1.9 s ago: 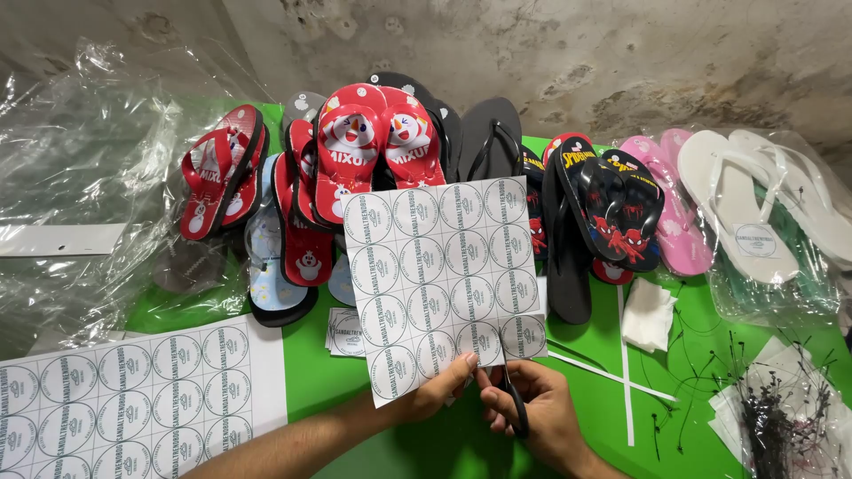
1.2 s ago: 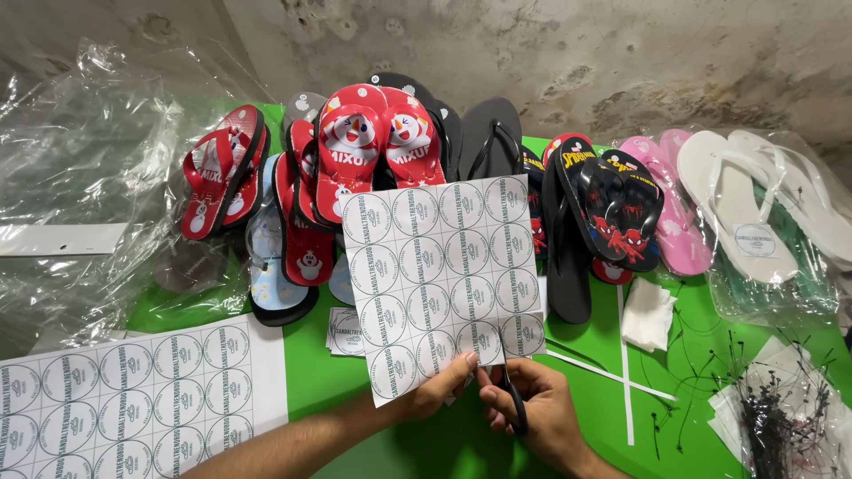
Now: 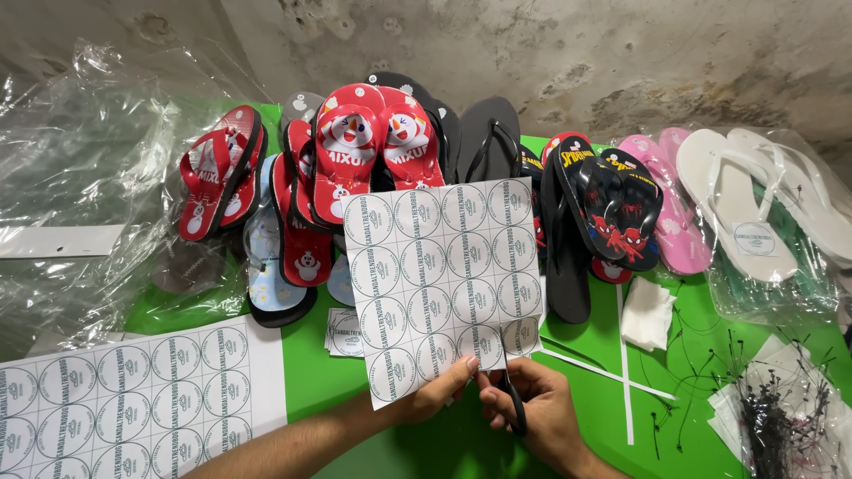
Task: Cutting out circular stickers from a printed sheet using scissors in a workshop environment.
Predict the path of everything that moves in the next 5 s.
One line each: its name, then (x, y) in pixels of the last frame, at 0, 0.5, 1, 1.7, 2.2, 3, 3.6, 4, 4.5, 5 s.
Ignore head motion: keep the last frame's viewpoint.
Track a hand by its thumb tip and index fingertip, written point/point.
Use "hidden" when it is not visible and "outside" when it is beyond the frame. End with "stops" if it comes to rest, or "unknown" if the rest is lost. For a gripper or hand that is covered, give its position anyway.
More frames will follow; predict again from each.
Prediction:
printed sticker sheet: (445, 285) (445, 285) (446, 285) (447, 287) (448, 286) (448, 284) (453, 277) (455, 287) (448, 289) (438, 262)
black-handled scissors: (510, 383) (510, 383) (510, 384) (510, 381) (510, 380) (534, 368) (565, 346) (563, 354) (539, 374) (502, 391)
left hand: (472, 362)/(481, 391) (472, 361)/(481, 392) (473, 363)/(479, 392) (473, 364)/(480, 393) (473, 362)/(483, 390) (472, 360)/(476, 394) (455, 364)/(450, 394) (452, 371)/(462, 331) (479, 361)/(491, 342) (454, 330)/(455, 360)
right hand: (481, 392)/(488, 384) (481, 394)/(486, 385) (482, 393)/(486, 383) (482, 393)/(486, 383) (482, 393)/(487, 385) (499, 377)/(514, 363) (542, 343)/(547, 338) (528, 349)/(548, 341) (502, 373)/(524, 361) (473, 407)/(487, 390)

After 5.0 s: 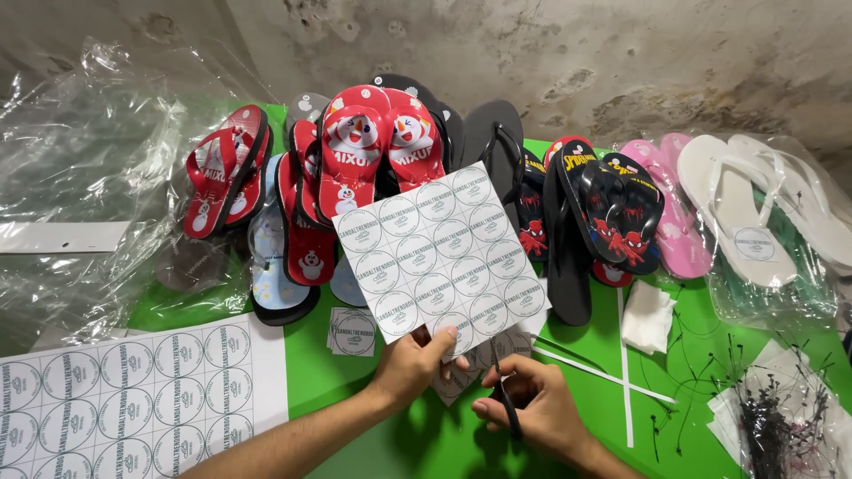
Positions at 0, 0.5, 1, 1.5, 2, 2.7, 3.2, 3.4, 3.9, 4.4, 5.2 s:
printed sticker sheet: (441, 262) (452, 252) (463, 264) (464, 264) (464, 265) (462, 264) (460, 261) (459, 261) (458, 259) (457, 259) (451, 264)
left hand: (456, 330)/(457, 360) (467, 336)/(458, 340) (477, 351)/(478, 356) (479, 349)/(475, 362) (478, 351)/(476, 360) (478, 348)/(479, 364) (476, 347)/(479, 366) (475, 348)/(476, 368) (475, 348)/(475, 370) (474, 347)/(475, 370) (465, 324)/(464, 356)
right hand: (474, 407)/(488, 390) (481, 410)/(494, 397) (484, 405)/(494, 396) (489, 403)/(494, 394) (490, 403)/(493, 394) (492, 399)/(495, 395) (487, 397)/(491, 395) (486, 397)/(490, 395) (483, 395)/(486, 390) (482, 394)/(486, 391) (478, 400)/(486, 395)

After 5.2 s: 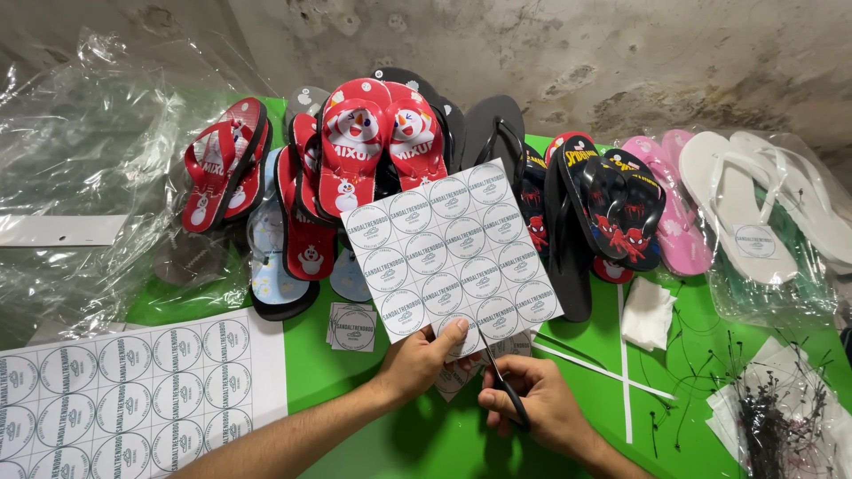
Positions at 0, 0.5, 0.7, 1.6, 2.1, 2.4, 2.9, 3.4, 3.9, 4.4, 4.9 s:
printed sticker sheet: (451, 261) (454, 257) (459, 260) (461, 268) (460, 267) (457, 266) (454, 264) (453, 265) (456, 276) stops
left hand: (464, 321)/(463, 352) (465, 326)/(468, 348) (469, 334)/(469, 355) (475, 339)/(474, 365) (474, 338)/(466, 361) (474, 338)/(466, 360) (473, 336)/(460, 364) (473, 334)/(462, 361) (477, 342)/(484, 350) stops

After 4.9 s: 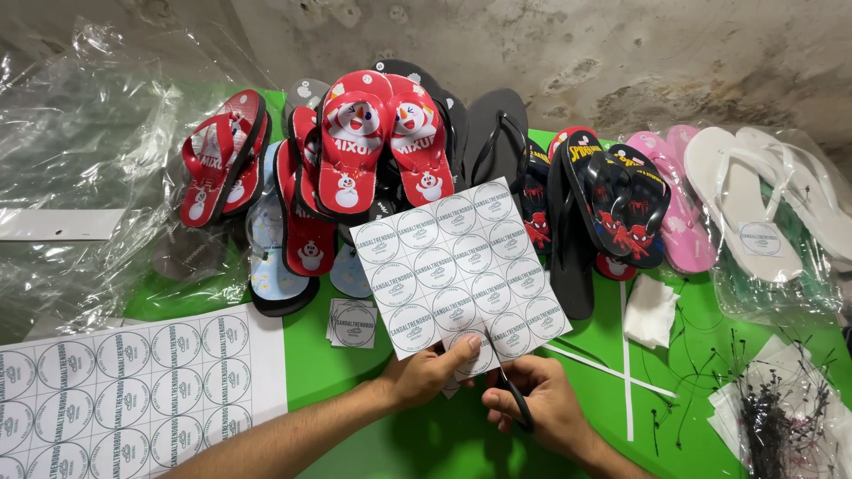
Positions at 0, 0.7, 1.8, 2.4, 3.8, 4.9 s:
left hand: (478, 340)/(485, 353) (472, 335)/(485, 323) (475, 329)/(486, 310) (474, 328)/(487, 313) (474, 330)/(484, 312) (473, 327)/(484, 321)
right hand: (482, 396)/(489, 390) (479, 396)/(490, 395) (480, 399)/(493, 374) (480, 397)/(492, 391) stops

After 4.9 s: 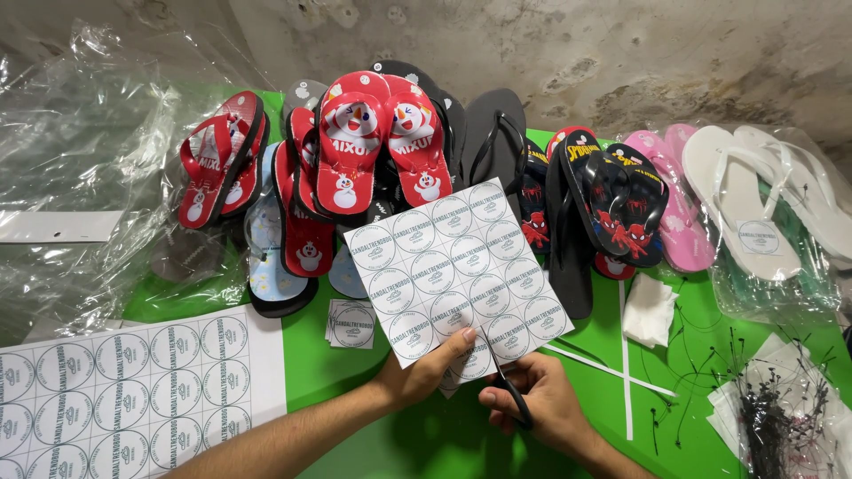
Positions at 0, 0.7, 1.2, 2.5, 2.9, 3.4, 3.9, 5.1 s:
printed sticker sheet: (458, 281) (415, 260) (437, 280) (449, 252) (459, 258) (474, 267) (482, 277) (476, 284)
black-handled scissors: (502, 377) (506, 377) (532, 355) (550, 333) (530, 367) (523, 373) stops
left hand: (472, 327)/(482, 321) (471, 338)/(472, 309) (486, 351)/(507, 338) (456, 321)/(466, 326) (465, 332)/(472, 359) (474, 349)/(490, 363) (482, 360)/(498, 376) (483, 361)/(493, 386)
right hand: (480, 395)/(490, 389) (479, 388)/(494, 374) (495, 367)/(516, 348) (518, 341)/(534, 328) (498, 375)/(509, 367) (491, 382)/(492, 357) (493, 381)/(498, 352) (491, 380)/(503, 354)

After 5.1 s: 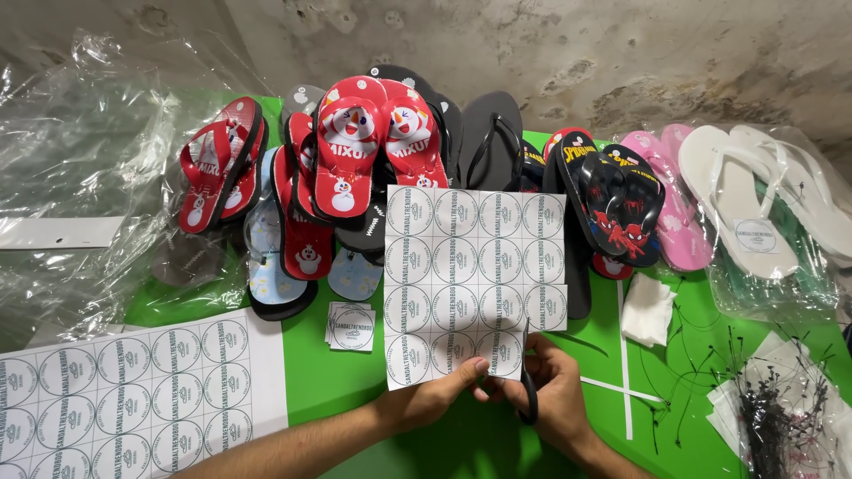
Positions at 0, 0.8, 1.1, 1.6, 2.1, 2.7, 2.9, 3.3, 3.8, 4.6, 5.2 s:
printed sticker sheet: (475, 285) (478, 284) (480, 284) (474, 286) (474, 286) (485, 269) (491, 266) (476, 274) stops
black-handled scissors: (526, 377) (524, 375) (524, 383) (530, 390) (530, 389) (547, 362) (556, 355) (562, 358) (558, 359) stops
left hand: (482, 361)/(492, 386) (476, 362)/(483, 374) (468, 355)/(457, 387) (477, 366)/(474, 387) (477, 365)/(475, 379) (422, 326)/(447, 290) (419, 297)/(442, 275) (455, 316)/(452, 299) (462, 314)/(456, 297) (463, 312)/(456, 295) (470, 318)/(462, 296)
right hand: (490, 380)/(502, 354) (495, 378)/(504, 358) (503, 389)/(499, 350) (501, 380)/(506, 363) (501, 379)/(507, 363) (521, 362)/(518, 339) (526, 358)/(525, 333) (528, 358)/(528, 334) (527, 360)/(521, 336) stops

